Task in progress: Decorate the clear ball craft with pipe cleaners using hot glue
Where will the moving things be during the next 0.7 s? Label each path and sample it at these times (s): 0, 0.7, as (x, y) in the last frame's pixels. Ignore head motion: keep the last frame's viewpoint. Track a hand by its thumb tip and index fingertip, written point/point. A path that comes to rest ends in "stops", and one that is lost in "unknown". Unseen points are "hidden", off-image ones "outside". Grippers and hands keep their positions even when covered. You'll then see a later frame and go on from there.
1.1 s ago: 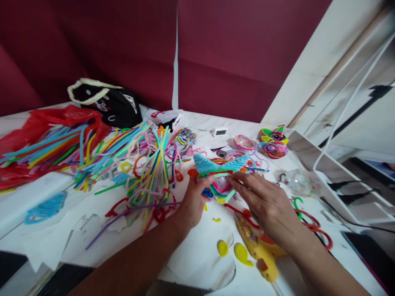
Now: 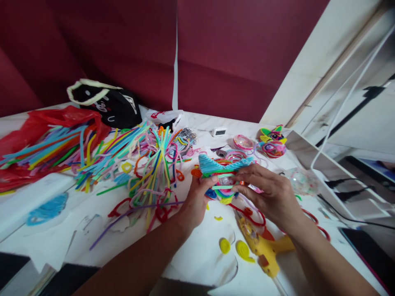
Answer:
right hand: (233, 189)/(231, 182) (232, 179)/(226, 179)

